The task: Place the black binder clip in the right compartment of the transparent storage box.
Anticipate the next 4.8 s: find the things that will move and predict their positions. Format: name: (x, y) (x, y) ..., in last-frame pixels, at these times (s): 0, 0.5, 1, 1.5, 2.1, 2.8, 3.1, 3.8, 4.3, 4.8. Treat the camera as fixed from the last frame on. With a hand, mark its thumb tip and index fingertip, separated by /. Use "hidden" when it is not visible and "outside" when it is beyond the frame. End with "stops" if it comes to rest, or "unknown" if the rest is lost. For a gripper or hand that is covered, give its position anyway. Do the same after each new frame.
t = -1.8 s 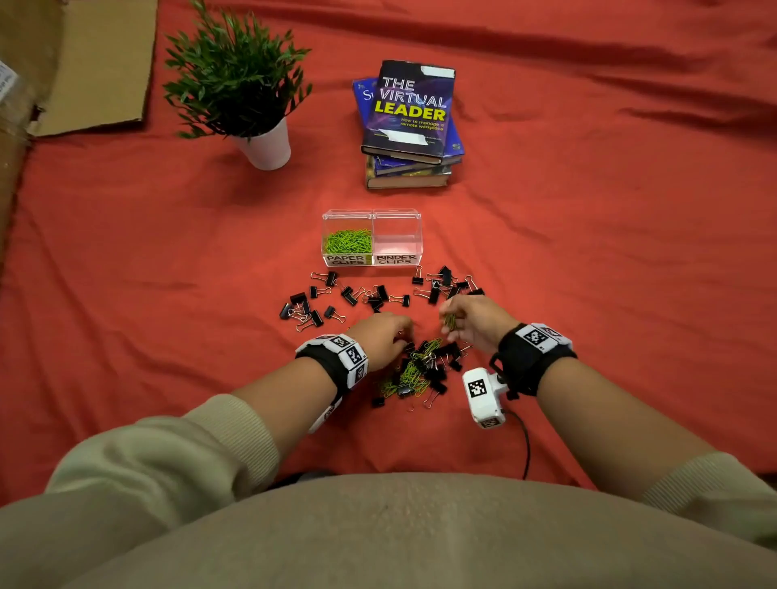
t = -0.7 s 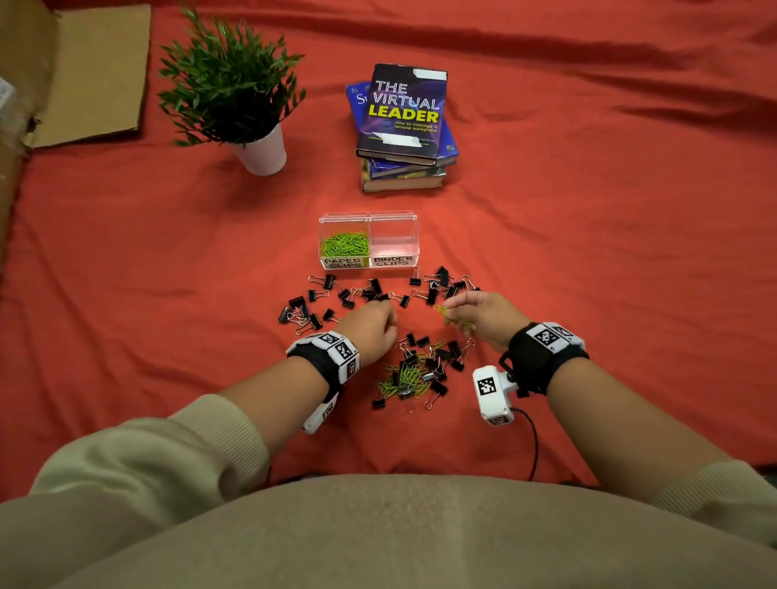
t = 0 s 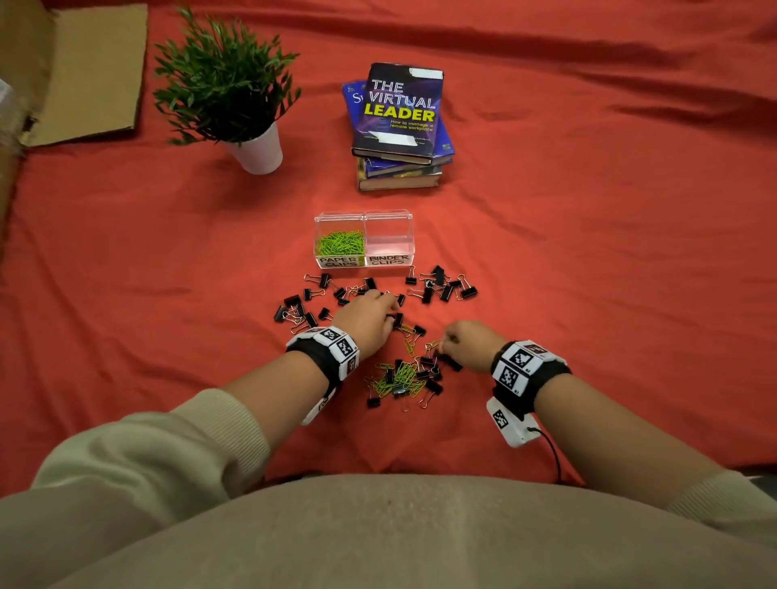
bunch of green paper clips: hidden hidden (444, 319) hidden hidden (412, 331) (399, 288) (331, 237) hidden hidden
left hand: (393, 317)/(396, 307) (398, 328)/(402, 322) (380, 305)/(393, 303) (412, 339)/(399, 331) (366, 319)/(372, 331) (386, 345)/(385, 350) (378, 364)/(377, 355) (316, 282)/(319, 281) (340, 239)/(350, 234) (374, 382)/(372, 370)
right hand: (444, 339)/(446, 350) (438, 348)/(434, 343) (447, 322)/(433, 316) (428, 370)/(431, 361) (413, 380)/(401, 366) (412, 336)/(414, 338) (399, 289)/(395, 290) (345, 237)/(330, 233) (389, 326)/(381, 322) (398, 352)/(398, 342)

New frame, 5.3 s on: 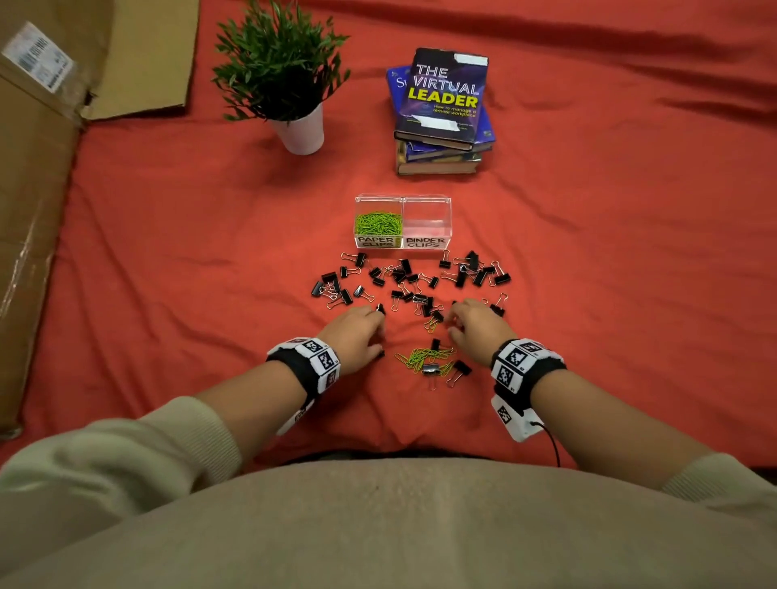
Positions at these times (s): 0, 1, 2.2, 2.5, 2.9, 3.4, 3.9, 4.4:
bunch of green paper clips: hidden hidden (456, 326) (464, 324) (435, 321) (447, 313) (460, 304) hidden
bunch of green paper clips: (419, 359) (422, 351) (408, 348) (407, 334) (404, 315) (411, 313) (419, 312) (426, 311)
left hand: (383, 348)/(382, 334) (400, 351)/(409, 336) (403, 348)/(393, 342) (400, 349)/(394, 339) (404, 321)/(411, 312) (424, 314)/(419, 323) (435, 321)/(430, 313) (435, 319)/(434, 316)
right hand: (451, 328)/(446, 324) (463, 328)/(461, 330) (455, 308)/(447, 313) (444, 316)/(444, 313) (442, 317)/(437, 311) (453, 312)/(452, 311) (462, 308)/(462, 303) (464, 340)/(467, 338)

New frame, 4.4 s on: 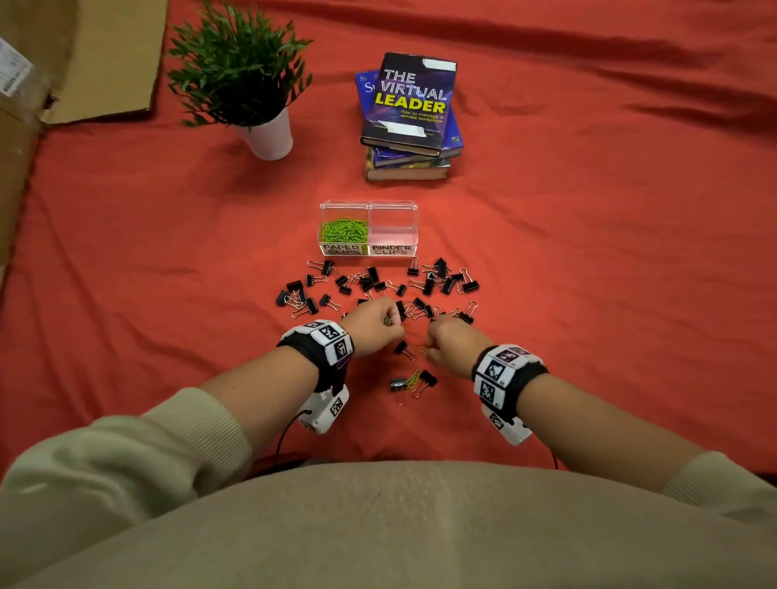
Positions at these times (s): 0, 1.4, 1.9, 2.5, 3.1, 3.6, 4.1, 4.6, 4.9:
black binder clip: hidden hidden hidden hidden hidden hidden (392, 283) (389, 235) (389, 235)
black binder clip: hidden hidden hidden hidden hidden (322, 265) (328, 278) (330, 283) (370, 263)
left hand: (399, 328)/(398, 325) (391, 367)/(390, 353) (393, 382)/(391, 381) (323, 299)/(331, 307) (336, 208)/(350, 215) (304, 265)/(312, 261) (321, 285)/(334, 267) (330, 291)/(334, 275) (370, 271)/(377, 254)
right hand: (430, 350)/(433, 346) (418, 379)/(413, 369) (422, 379)/(418, 380) (355, 217)/(351, 219) (369, 266)/(359, 264) (367, 294)/(365, 288) (379, 290)/(379, 285) (412, 219)/(411, 210) (415, 285)/(426, 253)

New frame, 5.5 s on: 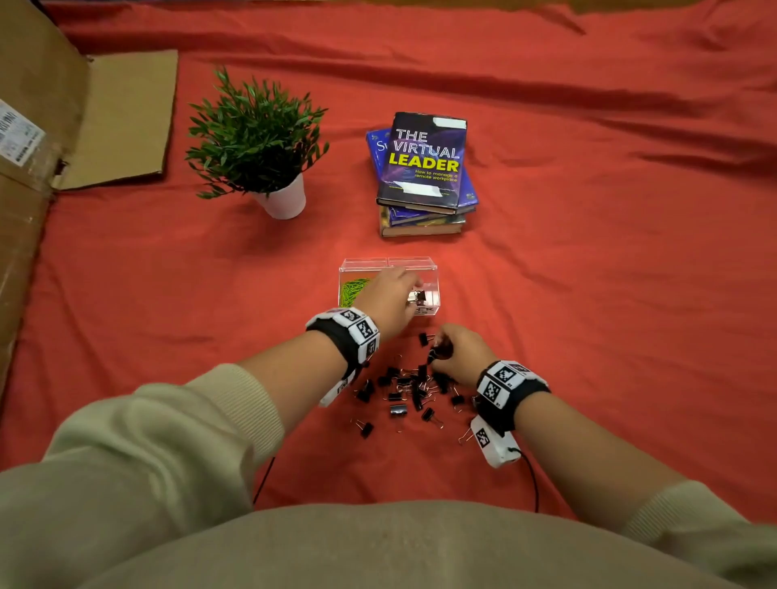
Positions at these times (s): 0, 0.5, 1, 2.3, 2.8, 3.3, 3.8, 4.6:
bunch of black binder clips: (442, 349) (419, 289) (404, 292) hidden hidden hidden hidden hidden
black binder clip: hidden hidden hidden (380, 380) (392, 301) hidden hidden hidden
left hand: (414, 304)/(420, 285) (401, 390)/(405, 365) (388, 369)/(389, 349) (378, 380)/(377, 372) (396, 304)/(400, 296) (403, 330)/(410, 321) (371, 392)/(375, 382) (387, 406)/(394, 390)
right hand: (437, 364)/(439, 350) (420, 294)/(425, 281) (412, 313)/(405, 309) (413, 301)/(419, 290) (423, 299)/(417, 297) (423, 387)/(402, 376) (430, 384)/(426, 379) (462, 397)/(450, 380)

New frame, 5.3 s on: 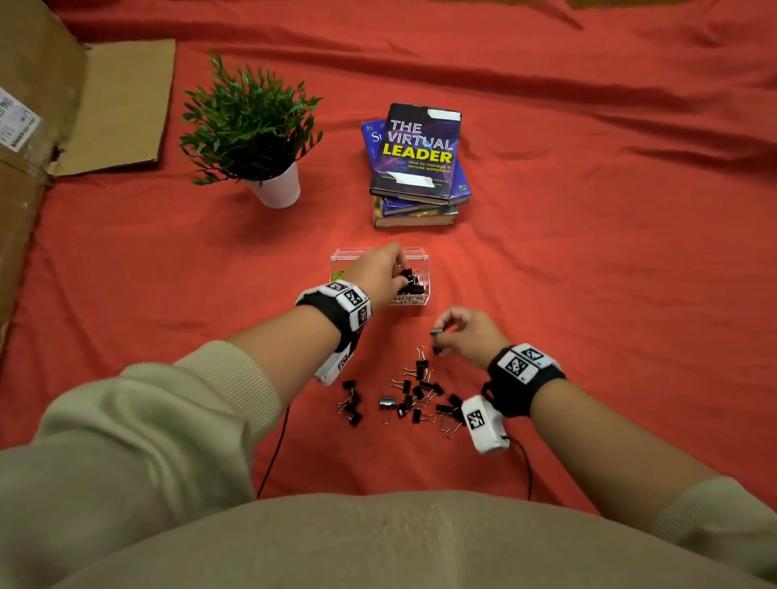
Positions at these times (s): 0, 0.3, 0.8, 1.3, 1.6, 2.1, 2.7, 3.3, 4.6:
black binder clip: (437, 340) (424, 263) (407, 278) hidden hidden hidden hidden hidden hidden
black binder clip: hidden hidden hidden (422, 378) (418, 389) (426, 338) (394, 281) hidden hidden
black binder clip: hidden hidden hidden hidden (393, 389) hidden hidden (396, 315) hidden
left hand: (404, 279)/(402, 267) (401, 279)/(401, 268) (409, 388)/(422, 369) (399, 391)/(395, 376) (384, 391)/(407, 366) (383, 377)/(388, 372) (376, 372)/(377, 360) (402, 322)/(406, 311) (350, 414)/(364, 383)
right hand: (434, 342)/(437, 333) (424, 273)/(428, 263) (415, 285)/(408, 274) (428, 384)/(416, 370) (428, 388)/(422, 382) (424, 342)/(423, 336) (405, 300)/(395, 295) (416, 411)/(408, 407) (430, 401)/(418, 382)

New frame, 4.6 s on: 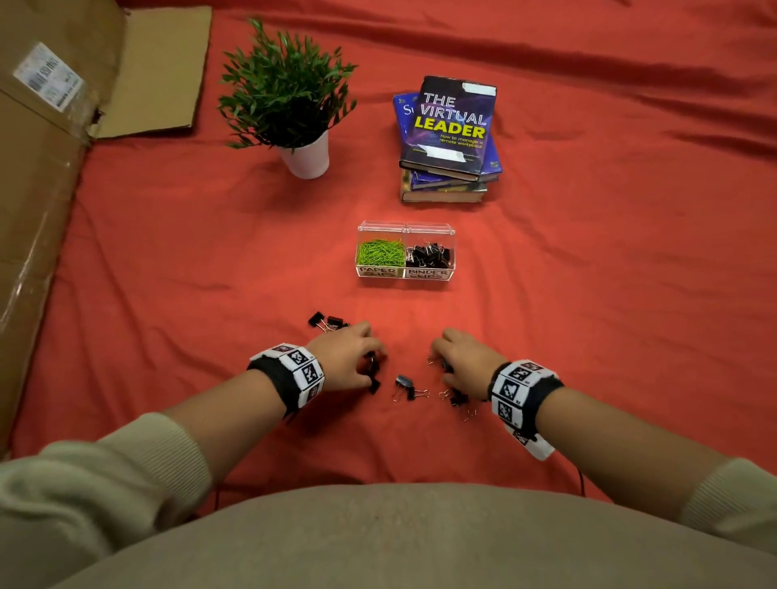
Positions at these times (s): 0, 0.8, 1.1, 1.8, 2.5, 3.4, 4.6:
bunch of black binder clips: (444, 366) (420, 262) hidden hidden hidden hidden hidden
bunch of black binder clips: (370, 364) (368, 355) (365, 351) (402, 296) (416, 252) hidden hidden
shiny black binder clip: (404, 383) (404, 383) (404, 387) (449, 332) (435, 244) hidden hidden
black binder clip: (374, 386) (374, 386) (374, 386) (374, 386) (374, 386) (405, 378) hidden
bunch of black binder clips: hidden (480, 385) (480, 385) (480, 385) (480, 385) (473, 384) (430, 248)
left hand: (370, 380)/(385, 353) (368, 370)/(372, 350) (364, 364)/(371, 345) (410, 308)/(411, 285) (410, 261)/(413, 248) (403, 385)/(401, 373) (426, 376)/(434, 368)
right hand: (449, 373)/(438, 355) (417, 274)/(411, 263) (411, 394)/(392, 383) (436, 338)/(433, 334) (432, 251)/(431, 240) (476, 397)/(465, 378) (435, 252)/(424, 239)

